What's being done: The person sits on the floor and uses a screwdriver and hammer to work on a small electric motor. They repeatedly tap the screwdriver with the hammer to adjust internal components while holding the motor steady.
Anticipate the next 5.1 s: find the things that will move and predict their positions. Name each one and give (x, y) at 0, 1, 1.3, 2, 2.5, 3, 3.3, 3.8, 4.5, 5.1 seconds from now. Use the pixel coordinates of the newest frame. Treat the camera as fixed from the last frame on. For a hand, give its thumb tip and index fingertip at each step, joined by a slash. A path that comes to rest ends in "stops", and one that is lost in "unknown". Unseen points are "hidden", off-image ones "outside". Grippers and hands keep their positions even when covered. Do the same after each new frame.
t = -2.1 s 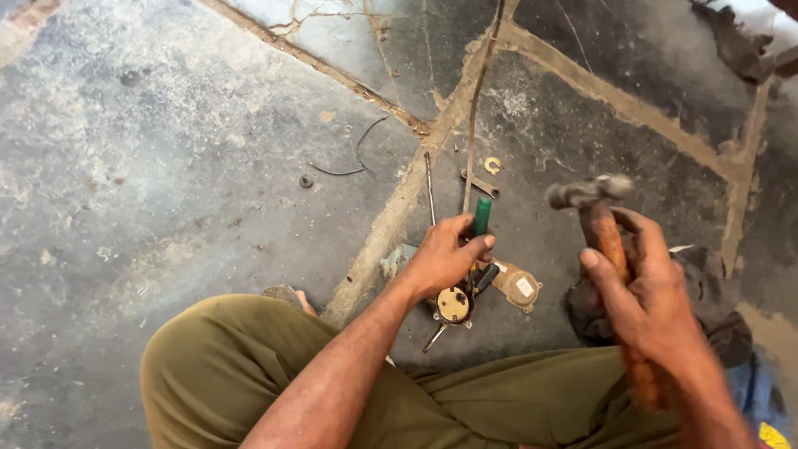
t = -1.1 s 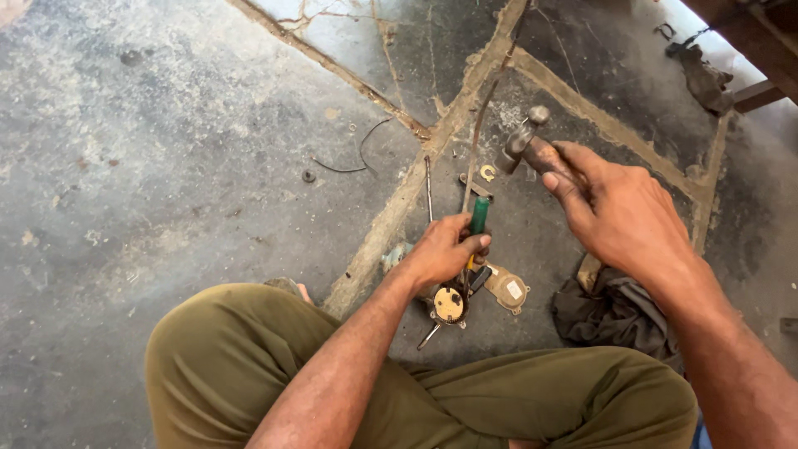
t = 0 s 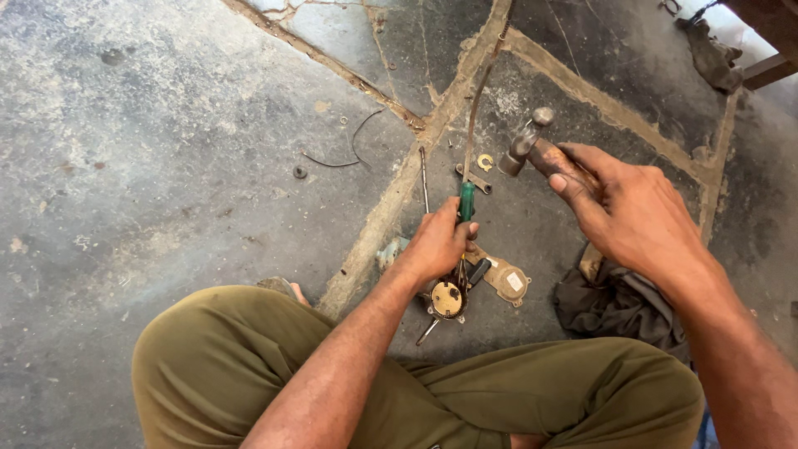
ball-peen hammer with wooden handle: (583, 185) (552, 172) (548, 145) (558, 159) (502, 304) (502, 280) (537, 321) (527, 309) (530, 306) (577, 157)
green-handled screwdriver: (465, 222) (471, 218) (473, 220) (473, 225) (461, 218) (454, 204) (477, 222) (447, 206) stops
small electric motor with gearbox and long cable tube: (445, 286) (450, 284) (451, 285) (442, 294) (432, 291) (436, 273) (432, 273) (420, 272) (425, 273) (433, 272)
left hand: (471, 222)/(469, 214) (477, 222)/(469, 216) (477, 224)/(471, 218) (480, 229)/(473, 229) (468, 216)/(464, 211) (463, 204)/(459, 199) (486, 226)/(483, 214) (455, 207)/(453, 199) (454, 205)/(447, 202) (460, 207)/(452, 206)
right hand: (557, 182)/(567, 152) (533, 170)/(541, 142) (522, 151)/(529, 126) (534, 158)/(542, 157) (505, 253)/(499, 258) (509, 232)/(503, 232) (550, 276)/(538, 280) (541, 269)/(531, 276) (550, 263)/(531, 268) (539, 160)/(558, 156)

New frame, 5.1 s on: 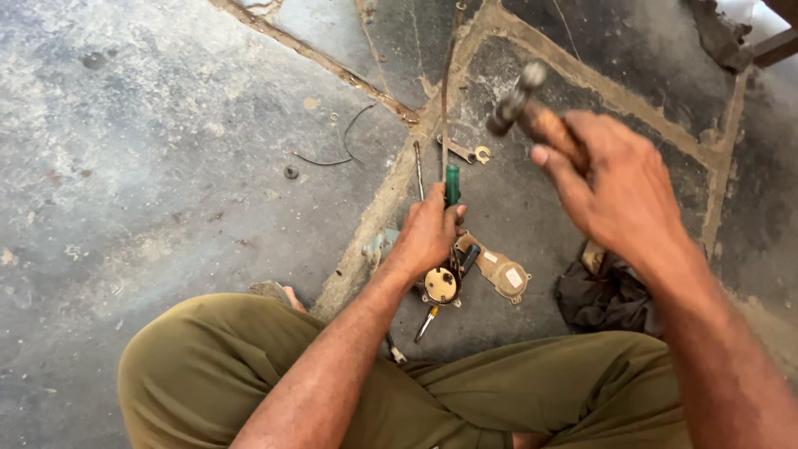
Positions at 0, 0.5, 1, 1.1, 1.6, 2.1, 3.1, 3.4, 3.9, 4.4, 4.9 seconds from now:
ball-peen hammer with wooden handle: (576, 152) (542, 139) (546, 140) (543, 158) (547, 155) (549, 278) (552, 278) (565, 273) (565, 273) (565, 273) (544, 260)
green-handled screwdriver: (451, 207) (455, 209) (452, 208) (450, 207) (451, 213) (378, 162) (353, 196) (425, 226) (426, 268) (412, 232) (491, 321)
small electric motor with gearbox and long cable tube: (438, 272) (443, 275) (440, 275) (439, 275) (427, 290) (409, 284) (409, 284) (409, 284) (400, 280) (410, 253) (414, 252)
left hand: (460, 205)/(452, 205) (462, 208)/(453, 206) (457, 210)/(454, 209) (458, 209)/(453, 208) (453, 210)/(448, 209) (388, 163)/(377, 154) (363, 193)/(332, 181) (425, 232)/(420, 214) (412, 295)/(419, 255) (428, 247)/(415, 231) (482, 321)/(505, 309)
right hand: (538, 156)/(559, 150) (504, 134)/(522, 109) (505, 142)/(515, 121) (496, 151)/(503, 129) (499, 135)/(512, 122) (546, 228)/(537, 238) (510, 258)/(547, 241) (512, 258)/(546, 237) (512, 256)/(526, 253) (508, 252)/(538, 237) (502, 251)/(542, 229)

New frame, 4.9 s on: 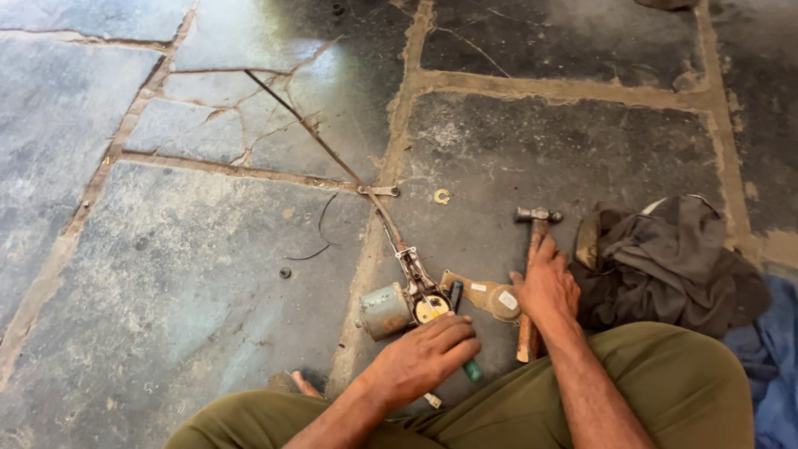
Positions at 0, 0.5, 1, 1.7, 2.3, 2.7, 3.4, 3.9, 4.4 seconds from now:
ball-peen hammer with wooden handle: (532, 277) (538, 267) (602, 374) (557, 387) (549, 368) (563, 349) (518, 363) (511, 371) (490, 376)
green-handled screwdriver: (459, 355) (450, 337) (443, 316) (444, 307) (360, 273) (451, 298) (448, 293) stops
small electric motor with gearbox and long cable tube: (415, 302) (410, 304) (408, 299) (410, 296) (408, 295) (403, 289) stops
left hand: (450, 357)/(471, 340) (440, 345)/(465, 331) (439, 322)/(448, 312) (431, 310)/(446, 292) (374, 275)/(361, 275) (439, 304)/(449, 279) stops
right hand: (511, 276)/(550, 240) (538, 236)/(541, 238) (599, 375)/(604, 340) (548, 376)/(560, 353) (554, 334)/(545, 307) (579, 301)/(565, 295) (531, 325)/(522, 318) (522, 338)/(512, 331) (493, 345)/(486, 332)

